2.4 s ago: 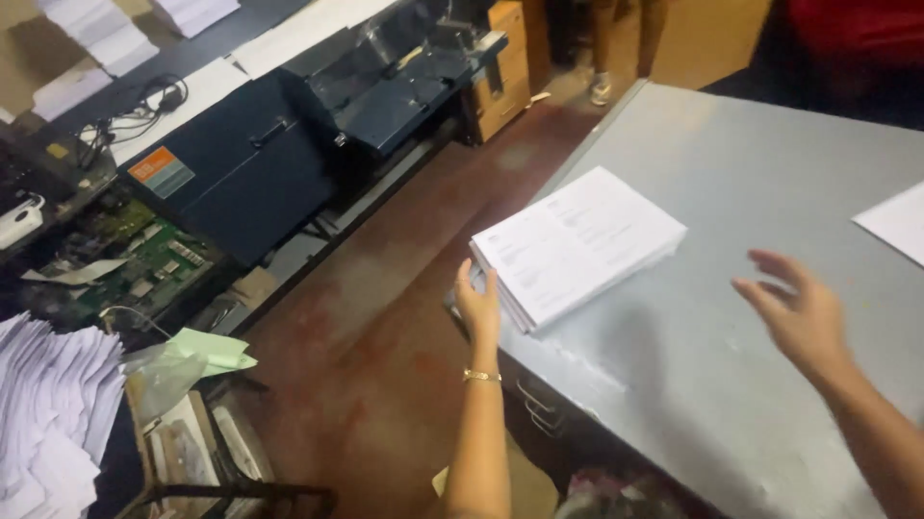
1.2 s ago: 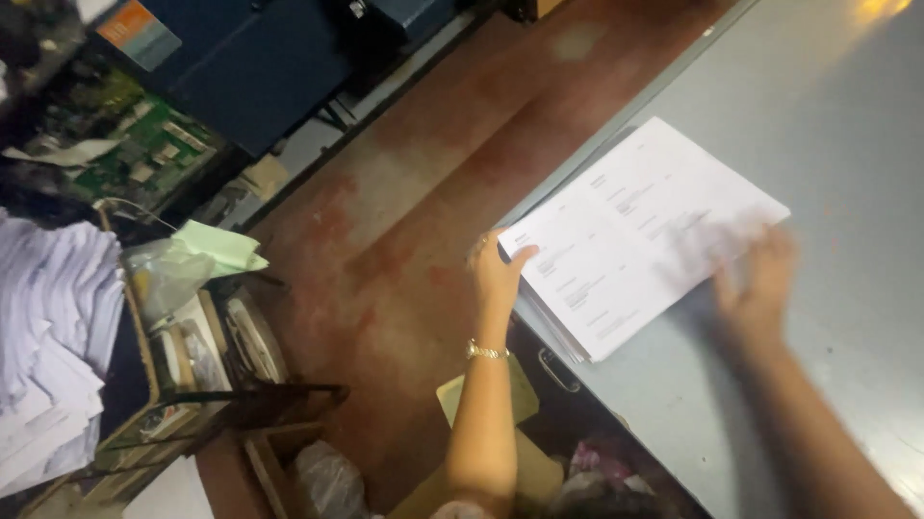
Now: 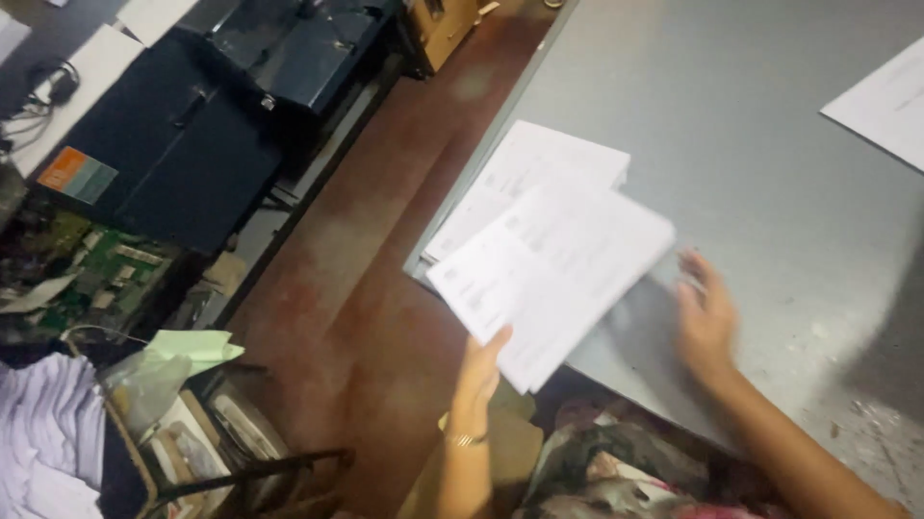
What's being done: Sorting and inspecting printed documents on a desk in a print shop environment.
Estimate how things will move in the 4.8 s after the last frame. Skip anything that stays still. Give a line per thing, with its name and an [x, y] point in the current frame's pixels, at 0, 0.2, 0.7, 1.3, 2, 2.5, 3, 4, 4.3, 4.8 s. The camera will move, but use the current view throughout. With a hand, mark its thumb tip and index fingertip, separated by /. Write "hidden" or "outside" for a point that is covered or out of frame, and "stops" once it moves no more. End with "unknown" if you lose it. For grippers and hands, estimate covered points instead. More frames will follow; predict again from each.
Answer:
bundle of printed sheets: [550, 280] [630, 372] [759, 486] [844, 421] [846, 398] [829, 397] [837, 385] [778, 475] [794, 469] [813, 437]
left hand: [514, 323]/[497, 308] [547, 414]/[548, 387] [638, 432]/[634, 404] [689, 381]/[666, 341] [675, 369]/[668, 359] [656, 369]/[655, 366] [651, 370]/[654, 366] [650, 429]/[666, 433] [700, 439]/[687, 432] [698, 417]/[691, 410]
right hand: [686, 287]/[685, 264] [824, 421]/[802, 459] outside [915, 477]/outside [867, 437]/outside [850, 432]/[886, 426] [854, 435]/[879, 417] outside [830, 496]/[837, 489] [838, 482]/[852, 472]

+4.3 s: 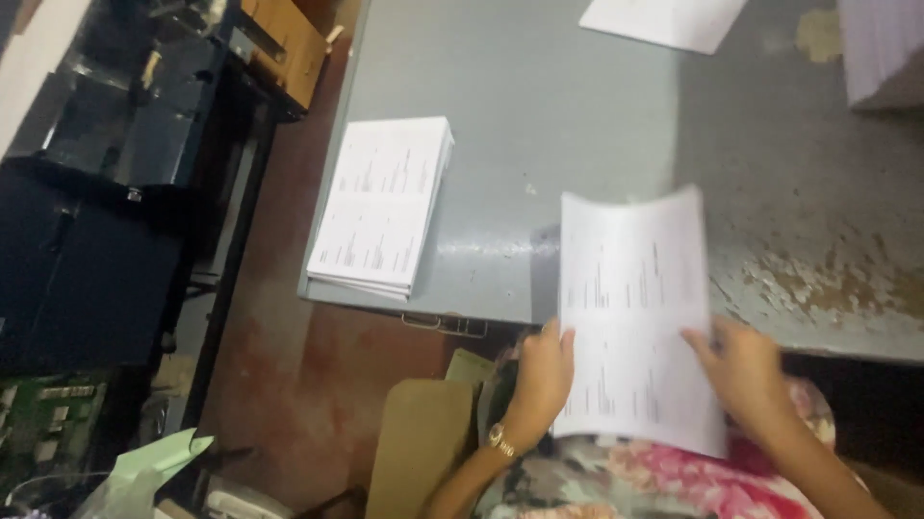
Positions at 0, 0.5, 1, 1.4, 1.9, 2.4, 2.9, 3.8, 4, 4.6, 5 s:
bundle of printed sheets: [635, 320] [631, 289] [643, 285] [636, 280] [637, 260] [623, 240] [629, 236] stops
left hand: [572, 330]/[565, 329] [564, 313]/[563, 309] [573, 308]/[554, 297] [574, 302]/[549, 288] [622, 239]/[616, 217] [622, 238]/[634, 235] [622, 246]/[637, 248] [608, 253]/[647, 256] [619, 257]/[648, 260] [629, 273]/[646, 257] [625, 267]/[631, 242]
right hand: [684, 331]/[693, 324] [677, 316]/[692, 305] [705, 312]/[709, 297] [699, 306]/[704, 295] [692, 279]/[690, 264] [717, 251]/[695, 248] [626, 313]/[656, 257] [657, 328]/[667, 260] [651, 314]/[667, 246] [620, 297]/[660, 224] [623, 297]/[662, 222]

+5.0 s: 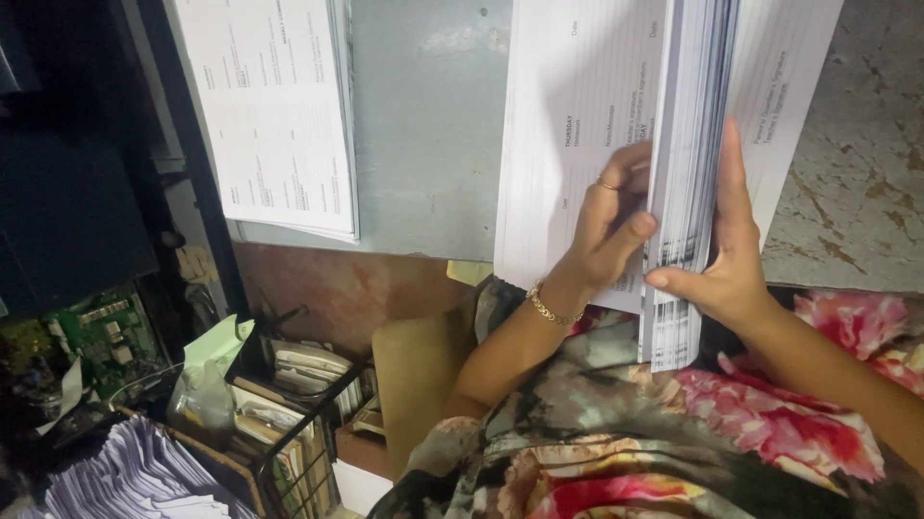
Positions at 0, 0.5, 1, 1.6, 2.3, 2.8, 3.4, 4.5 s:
left hand: [654, 218]/[668, 151] [652, 232]/[665, 151] [646, 204]/[639, 129] [662, 237]/[669, 149] [661, 233]/[660, 152] [647, 220]/[664, 147] [640, 205]/[647, 154] [671, 225]/[669, 146]

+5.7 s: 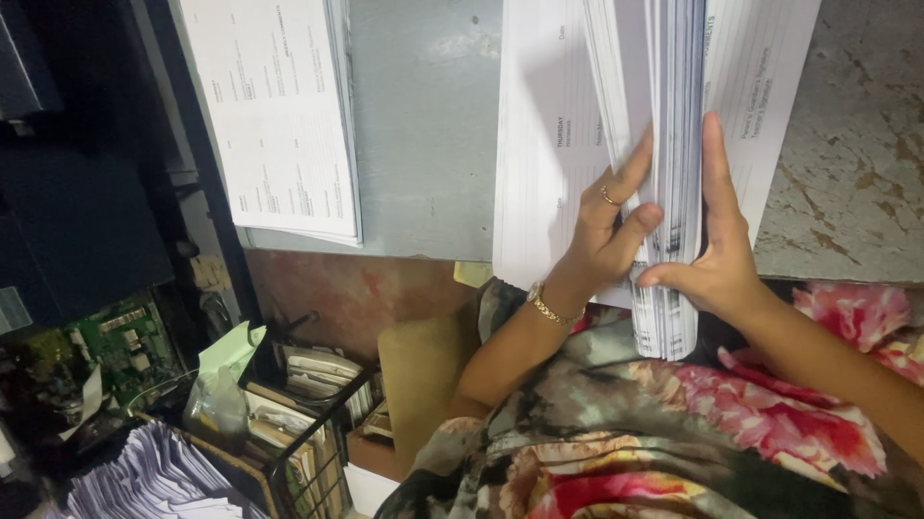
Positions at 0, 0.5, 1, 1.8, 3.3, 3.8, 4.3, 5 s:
thin set of printed sheets: hidden hidden hidden [683, 237] outside outside [830, 219] outside
left hand: [657, 203]/[643, 132] [647, 211]/[647, 148] [652, 190]/[643, 131] [492, 343]/[450, 288] outside outside [545, 209]/[566, 204] outside
right hand: [644, 284]/[714, 125] [638, 282]/[711, 125] [664, 271]/[721, 122] [755, 211]/[755, 166] unknown

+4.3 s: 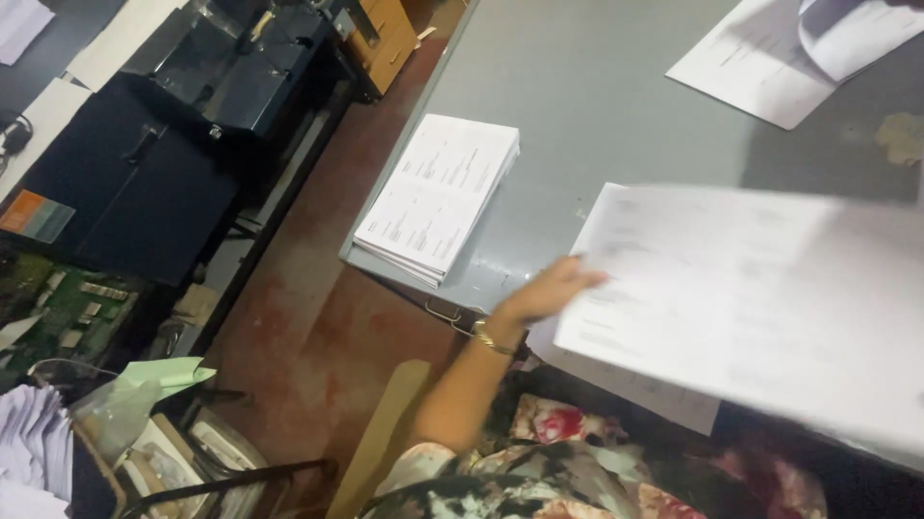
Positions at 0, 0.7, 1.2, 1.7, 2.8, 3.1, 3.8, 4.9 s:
bundle of printed sheets: [635, 378] [635, 378] [635, 378] [635, 378] [632, 310] [625, 303] [611, 269] [615, 301]
thin set of printed sheets: [751, 310] [579, 87] [574, 78] [570, 88] stops
left hand: [615, 279]/[621, 289] [544, 133]/[545, 140] [552, 127]/[545, 135] [578, 209]/[575, 203] [629, 285]/[640, 284] [630, 285]/[643, 284] [653, 303]/[650, 290] [628, 292]/[639, 302]
right hand: [846, 392]/[886, 348] [771, 364]/[796, 345] [786, 365]/[816, 341] [790, 364]/[827, 337] [714, 362]/[743, 367] [745, 339]/[728, 331] [632, 347]/[668, 283] [709, 246]/[678, 225]

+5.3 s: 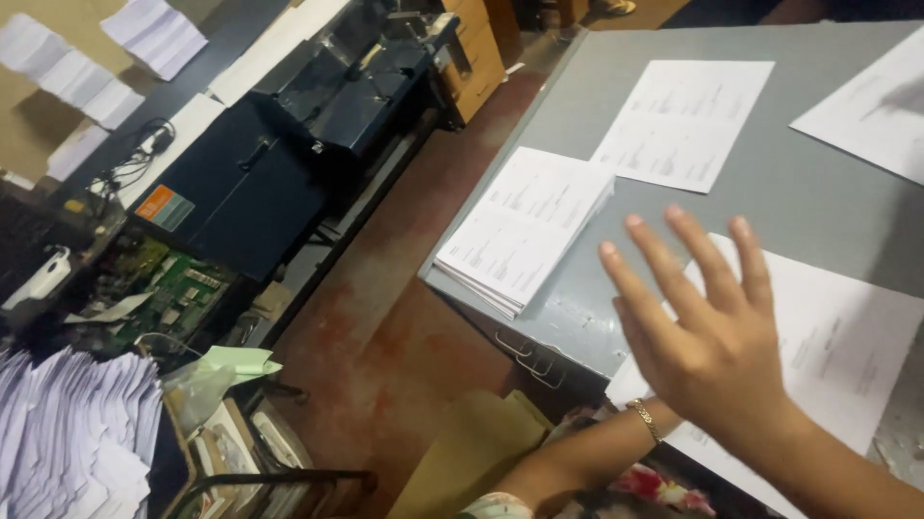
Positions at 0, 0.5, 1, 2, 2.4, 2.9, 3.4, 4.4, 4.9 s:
bundle of printed sheets: [794, 360] [794, 360] [794, 360] [773, 354] [772, 354] [762, 350] [765, 332] [790, 293] [790, 296]
left hand: [699, 329]/[715, 318] [636, 323]/[617, 265] [729, 354]/[742, 362] [727, 355]/[749, 350] [730, 355]/[749, 353] [729, 354]/[746, 356] [750, 354]/[757, 353] [770, 378]/[777, 365] [770, 375]/[777, 358]
right hand: [620, 285]/[604, 251] [636, 338]/[602, 305] [696, 381]/[686, 333] [807, 494]/[819, 495] [876, 451]/[866, 435] [828, 427]/[836, 408] [784, 419]/[799, 349] [732, 407]/[818, 356] [741, 412]/[819, 361]

